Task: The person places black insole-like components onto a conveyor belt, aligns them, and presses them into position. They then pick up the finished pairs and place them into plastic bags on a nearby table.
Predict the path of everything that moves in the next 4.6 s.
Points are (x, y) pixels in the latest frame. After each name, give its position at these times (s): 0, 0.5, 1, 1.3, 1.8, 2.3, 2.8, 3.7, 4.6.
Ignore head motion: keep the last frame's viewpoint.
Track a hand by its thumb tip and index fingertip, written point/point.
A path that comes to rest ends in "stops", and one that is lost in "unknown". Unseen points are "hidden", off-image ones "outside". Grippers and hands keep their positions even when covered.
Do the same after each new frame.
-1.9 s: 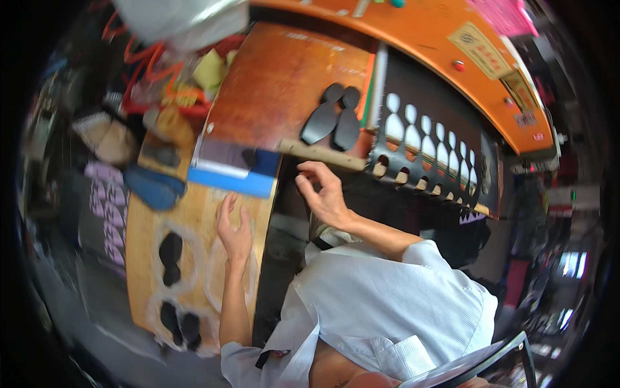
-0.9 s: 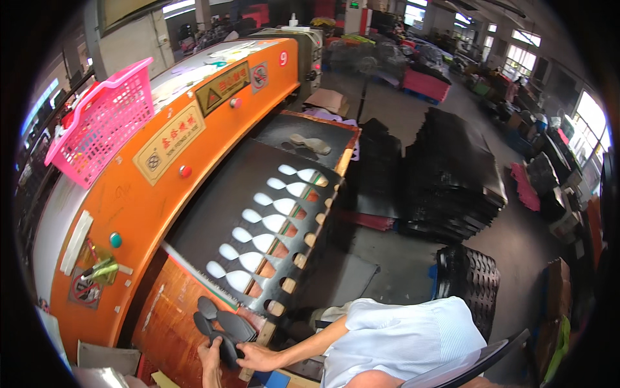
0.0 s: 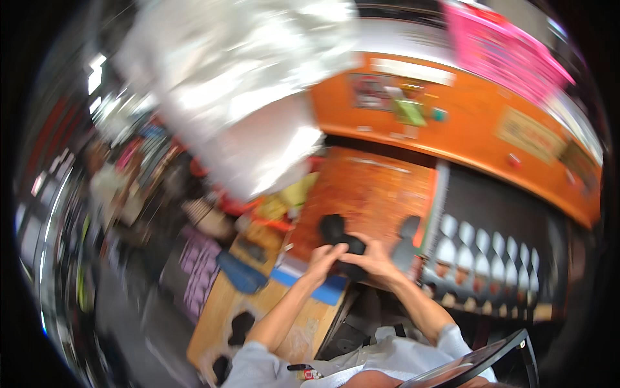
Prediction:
stack of black insoles: (343, 244) (351, 248) (354, 242) (348, 240) (344, 245) (341, 245) (327, 264) (280, 353) (283, 352)
clear plastic bag: (298, 339) (298, 339) (298, 339) (298, 339) (298, 339) (298, 339) (298, 339) (298, 339) (258, 360)
left hand: (342, 247)/(345, 254) (361, 256)/(352, 224) (359, 253)/(346, 226) (356, 249)/(344, 224) (358, 253)/(344, 221) (340, 260)/(329, 246) (326, 276)/(319, 266) (281, 360)/(281, 359) (297, 353)/(280, 340)
right hand: (343, 257)/(345, 241) (367, 251)/(355, 232) (370, 248)/(364, 223) (359, 224)/(362, 223) (357, 248)/(355, 224) (356, 251)/(351, 225) (342, 266)/(341, 250) (289, 342)/(293, 334) (311, 357)/(306, 352)

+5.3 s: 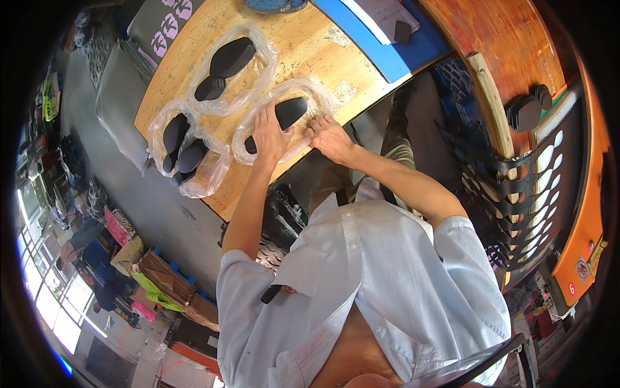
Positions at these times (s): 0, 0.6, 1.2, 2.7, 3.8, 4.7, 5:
stack of black insoles: (528, 109) (528, 109) (528, 109) (511, 74) (507, 71) (272, 135) (277, 124)
left hand: (290, 127)/(274, 100) (285, 126)/(266, 102) (427, 60)/(435, 38) (470, 52)/(497, 44) (484, 70)/(498, 51) (263, 149)/(260, 143) (273, 135)/(267, 132)
right hand: (316, 139)/(313, 132) (310, 142)/(308, 136) (507, 125)/(525, 125) (488, 63)/(502, 61) (495, 74)/(511, 70) (292, 122)/(294, 107) (295, 106)/(299, 103)

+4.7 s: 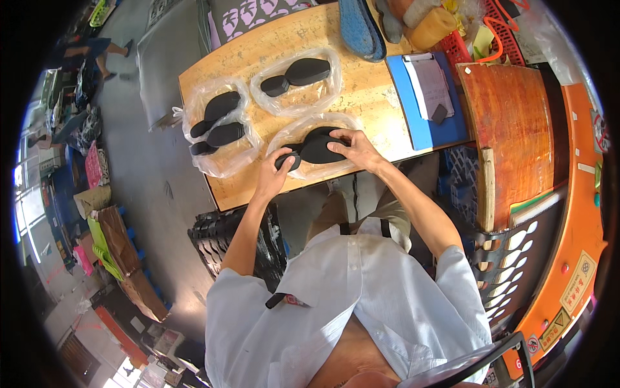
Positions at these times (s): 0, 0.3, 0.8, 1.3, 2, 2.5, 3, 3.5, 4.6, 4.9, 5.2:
stack of black insoles: (313, 150) (316, 144) (320, 143) (320, 144) (318, 157) (337, 177) (342, 198) (343, 187) (227, 220) (241, 213) (234, 213)
green air blow gun with orange coiled hose: hidden hidden hidden hidden hidden hidden hidden (473, 31) (205, 201) (203, 192) (302, 92)
left hand: (294, 159)/(292, 153) (304, 152)/(299, 147) (316, 154)/(308, 129) (321, 156)/(311, 125) (331, 156)/(320, 134) (335, 173)/(341, 157) (344, 192)/(344, 177) (342, 179)/(348, 164) (247, 202)/(238, 204) (249, 197)/(255, 195) (243, 196)/(246, 190)
right hand: (330, 148)/(333, 137) (334, 136)/(336, 135) (334, 138)/(338, 128) (330, 139)/(334, 129) (322, 145)/(327, 120) (493, 64)/(493, 63) (463, 65)/(462, 55) (473, 36)/(480, 17) (190, 172)/(210, 185) (190, 164)/(206, 174) (285, 102)/(291, 92)

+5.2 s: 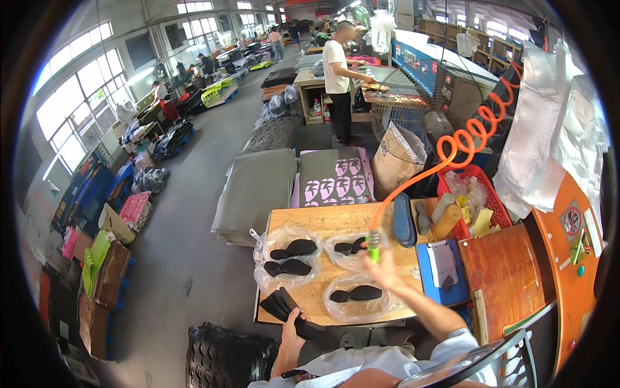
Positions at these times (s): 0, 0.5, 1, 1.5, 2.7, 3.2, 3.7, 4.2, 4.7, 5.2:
stack of black insoles: (291, 314) (329, 310) (405, 313) (493, 287) (471, 279) (358, 302) (357, 297) stops
green air blow gun with orange coiled hose: (374, 248) (484, 231) stops
left hand: (297, 310)/(299, 308) (343, 315)/(338, 308) (388, 320)/(412, 298) (483, 293)/(498, 277) (460, 279)/(461, 271) (346, 307)/(343, 303) (346, 305)/(345, 289) (343, 307)/(343, 293) (341, 307)/(343, 289) (337, 308)/(337, 290)
right hand: (362, 252)/(365, 249) (448, 233)/(458, 226) (404, 323)/(406, 309) (492, 297)/(502, 292) (477, 282)/(478, 282) (372, 302)/(375, 297) (365, 299)/(373, 288) (361, 308)/(363, 289) (360, 307)/(363, 286) (371, 303)/(371, 289)

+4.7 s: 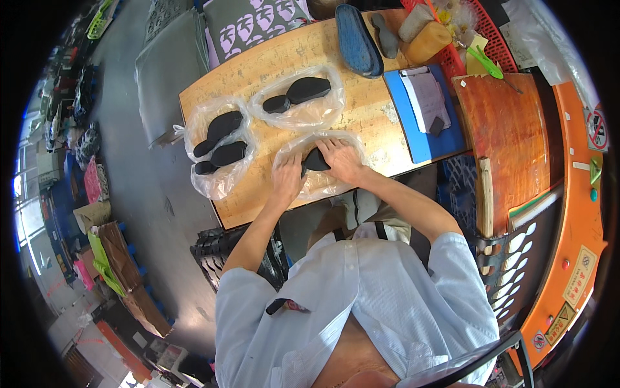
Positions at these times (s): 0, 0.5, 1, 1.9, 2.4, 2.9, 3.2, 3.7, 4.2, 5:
stack of black insoles: (314, 161) (316, 159) (317, 158) (327, 148) (327, 148) (334, 145) (336, 144) (332, 146) stops
clear plastic bag: (319, 166) (319, 166) (319, 166) (328, 161) (329, 160) (332, 155) (331, 156) stops
left hand: (304, 175)/(298, 153) (300, 177)/(291, 155) (305, 164)/(291, 156) (338, 187)/(333, 168) (335, 195)/(333, 177) (343, 152)/(330, 128) (347, 150)/(334, 135) (344, 150)/(335, 140) (344, 153)/(335, 142) (322, 160)/(317, 145)
right hand: (327, 169)/(322, 143) (340, 158)/(335, 142) (340, 161)/(338, 142) (346, 167)/(348, 151) (352, 167)/(353, 161) (349, 128)/(355, 121) (344, 129)/(346, 121) (336, 132)/(343, 123) (337, 131)/(343, 123) (341, 159)/(343, 133)

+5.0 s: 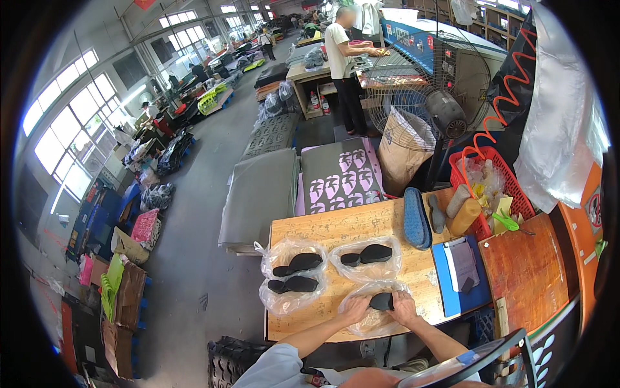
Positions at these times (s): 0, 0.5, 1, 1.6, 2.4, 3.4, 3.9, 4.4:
left hand: (371, 311)/(369, 299) (370, 308)/(366, 304) (369, 306)/(367, 302) (371, 308)/(365, 295) (363, 295)/(355, 292) (355, 313)/(352, 305) (468, 339)/(473, 331) (519, 333)/(523, 319)
right hand: (387, 312)/(393, 291) (389, 309)/(394, 295) (392, 308)/(397, 294) (389, 313)/(397, 292) (386, 295)/(396, 294) (403, 325)/(404, 324) outside unknown

